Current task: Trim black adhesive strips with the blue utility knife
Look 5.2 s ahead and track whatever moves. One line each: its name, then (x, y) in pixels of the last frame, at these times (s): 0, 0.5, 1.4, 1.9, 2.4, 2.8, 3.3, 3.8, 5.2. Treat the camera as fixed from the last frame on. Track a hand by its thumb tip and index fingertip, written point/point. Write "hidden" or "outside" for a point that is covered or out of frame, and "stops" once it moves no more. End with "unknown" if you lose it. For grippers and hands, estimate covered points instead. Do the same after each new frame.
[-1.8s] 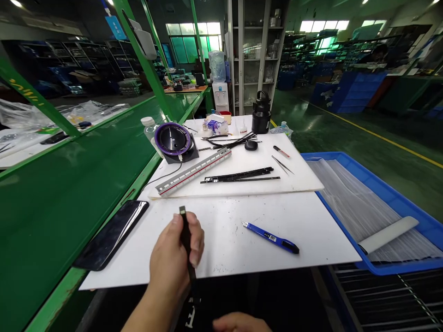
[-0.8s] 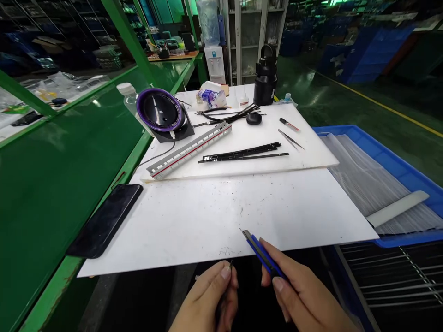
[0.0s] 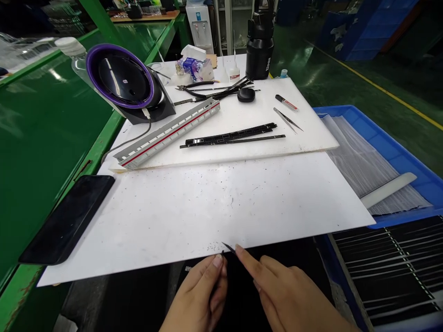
blue utility knife: (239, 255) (234, 258) (247, 261) (255, 263) (257, 265) (255, 273) (257, 272) (255, 273) (256, 265)
black adhesive strip: (219, 272) (221, 271) (217, 274) (218, 274) (216, 278) (219, 277) (216, 279) (213, 280) (211, 283)
left hand: (223, 253)/(228, 279) (224, 255)/(222, 292) (224, 252)/(222, 285) (225, 252)/(217, 291) (224, 252)/(216, 292) (229, 253)/(222, 290) (224, 251)/(220, 291) (221, 251)/(218, 288) (224, 253)/(212, 296)
right hand: (264, 286)/(233, 249) (266, 296)/(228, 254) (265, 294)/(232, 251) (267, 291)/(232, 252) (265, 291)/(234, 253) (265, 303)/(230, 253) (261, 298)/(230, 252) (265, 302)/(231, 253) (265, 291)/(232, 254)

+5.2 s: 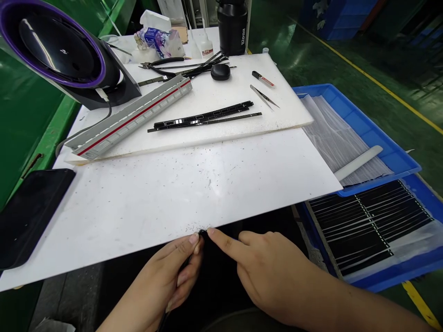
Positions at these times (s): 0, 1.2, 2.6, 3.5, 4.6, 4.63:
black adhesive strip: (187, 262) (178, 278) (185, 265) (182, 267) stops
left hand: (200, 233)/(189, 273) (194, 239)/(205, 255) (199, 229)/(196, 264) (199, 229)/(193, 261) stops
right hand: (241, 261)/(209, 233) (248, 258)/(216, 226) (238, 266)/(207, 232) stops

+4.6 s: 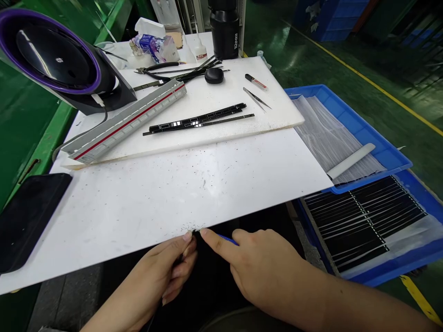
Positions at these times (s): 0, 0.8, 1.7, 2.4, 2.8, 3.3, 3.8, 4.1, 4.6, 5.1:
blue utility knife: (229, 240) (229, 243) (229, 239) (224, 232) (226, 232) (226, 234) (228, 231) (229, 231) (225, 242) (224, 242)
black adhesive strip: (176, 265) (180, 264) (174, 267) (176, 262) (176, 260) (176, 261) (176, 269) (179, 269) (180, 272) (184, 271)
left hand: (194, 231)/(187, 261) (195, 230)/(190, 263) (193, 231)/(187, 260) (193, 232)/(188, 260) (193, 231)/(185, 262) (194, 231)/(186, 262) (193, 236)/(193, 260) (191, 238)/(200, 255) (195, 234)/(198, 259) (195, 233)/(200, 267)
right hand: (235, 260)/(203, 231) (234, 264)/(204, 231) (236, 256)/(205, 230) (237, 249)/(202, 231) (236, 249)/(205, 228) (235, 252)/(204, 229) (241, 250)/(210, 224) (241, 251)/(211, 222) (232, 264)/(204, 231) (229, 267)/(204, 230)

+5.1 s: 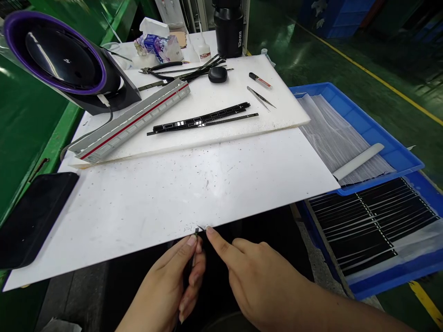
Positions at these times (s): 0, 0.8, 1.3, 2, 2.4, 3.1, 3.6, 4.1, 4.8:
blue utility knife: (227, 243) (226, 246) (227, 245) (227, 245) (226, 245) (227, 244) (226, 240) (229, 234) (252, 240)
black adhesive strip: (187, 272) (187, 272) (183, 275) (182, 275) (182, 274) (176, 272) (175, 272) (173, 276) (181, 275)
left hand: (198, 233)/(203, 268) (200, 235)/(200, 270) (200, 234)/(197, 267) (200, 234)/(198, 266) (200, 233)/(197, 265) (196, 237)/(186, 272) (196, 237)/(187, 268) (195, 236)/(189, 263) (196, 240)/(206, 242)
right hand: (231, 269)/(207, 231) (234, 271)/(204, 234) (233, 268)/(205, 233) (231, 268)/(204, 233) (230, 269)/(203, 234) (233, 265)/(204, 234) (236, 261)/(203, 234) (237, 255)/(208, 229) (264, 259)/(230, 231)

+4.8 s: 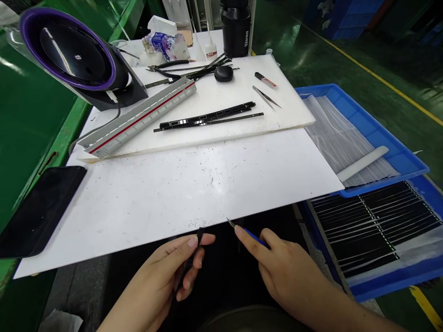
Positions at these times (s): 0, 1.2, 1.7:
blue utility knife: (255, 238) (243, 172) (245, 179)
left hand: (201, 235)/(209, 237) (196, 244)/(216, 226) (184, 236)/(192, 213)
right hand: (266, 257)/(233, 228) (247, 179)/(229, 164) unknown

